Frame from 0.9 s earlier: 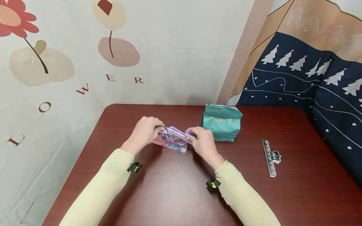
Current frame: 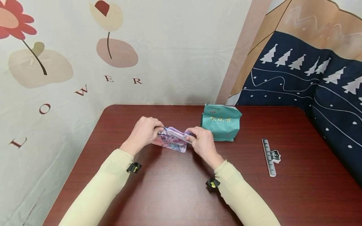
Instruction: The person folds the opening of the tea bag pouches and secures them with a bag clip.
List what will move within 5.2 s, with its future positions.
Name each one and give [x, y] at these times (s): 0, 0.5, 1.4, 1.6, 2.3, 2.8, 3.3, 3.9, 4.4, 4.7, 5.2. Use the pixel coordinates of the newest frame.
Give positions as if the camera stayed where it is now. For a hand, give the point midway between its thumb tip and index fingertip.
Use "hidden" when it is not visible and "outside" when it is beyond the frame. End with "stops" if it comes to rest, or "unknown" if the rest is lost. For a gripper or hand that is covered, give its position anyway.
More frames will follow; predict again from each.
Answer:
purple and pink tea pouch: [168, 141] [168, 141] [169, 142] [169, 142] [169, 142] [169, 142] [169, 141] [160, 136] stops
purple bag clip: [180, 135] [180, 135] [178, 134] [177, 133] [176, 133] [176, 132] [177, 132] [173, 129] stops
left hand: [158, 128] [158, 128] [159, 128] [159, 129] [159, 129] [159, 129] [159, 128] [161, 121] [175, 117] [187, 114] [201, 111]
right hand: [180, 135] [180, 135] [176, 133] [176, 133] [175, 132] [175, 133] [179, 135] [188, 136] [195, 134] [203, 132] [220, 130]

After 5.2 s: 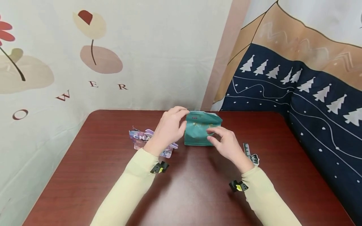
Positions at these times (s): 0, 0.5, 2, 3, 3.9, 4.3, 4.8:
left hand: [183, 117] [190, 117] [204, 117] [207, 117] [208, 119] [207, 120] [204, 118]
right hand: [202, 134] [214, 127] [215, 121] [215, 121] [216, 120] [213, 121] [212, 123]

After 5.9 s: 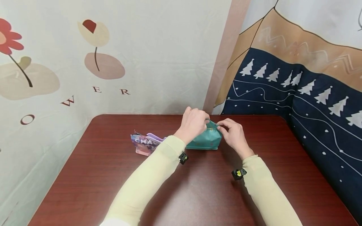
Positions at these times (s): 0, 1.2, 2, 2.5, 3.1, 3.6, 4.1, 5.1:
right hand: [213, 126] [213, 126] [219, 129] [228, 132] [236, 138] [240, 142] [244, 147] [250, 159]

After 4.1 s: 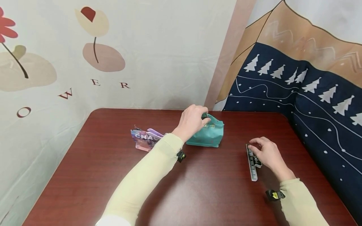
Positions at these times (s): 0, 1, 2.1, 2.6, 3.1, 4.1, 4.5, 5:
black and white piano-key clip: [253, 162] [253, 162] [253, 161] [255, 160] [253, 155] [248, 146] [248, 143] [249, 139]
right hand: [245, 145] [251, 157] [254, 162] [253, 158] [252, 154] [247, 147] [248, 144] [248, 140]

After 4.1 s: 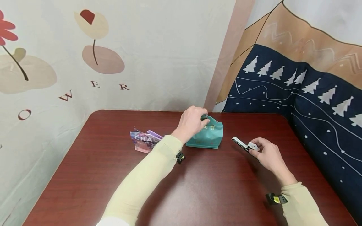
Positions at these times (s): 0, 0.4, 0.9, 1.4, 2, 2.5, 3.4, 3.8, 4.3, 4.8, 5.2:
black and white piano-key clip: [248, 148] [248, 144] [248, 141] [245, 138] [241, 135] [238, 135] [238, 134] [238, 134] [237, 133] [236, 133] [233, 132]
right hand: [247, 148] [248, 145] [248, 142] [245, 140] [242, 136] [238, 135] [237, 133] [237, 133] [236, 134] [235, 133] [232, 131]

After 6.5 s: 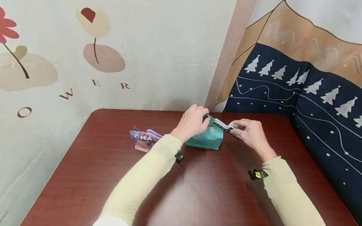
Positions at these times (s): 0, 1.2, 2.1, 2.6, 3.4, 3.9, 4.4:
black and white piano-key clip: [228, 129] [224, 126] [223, 126] [220, 124] stops
left hand: [204, 118] [204, 118] [198, 114] stops
right hand: [227, 128] [223, 125] [223, 125] [220, 123] stops

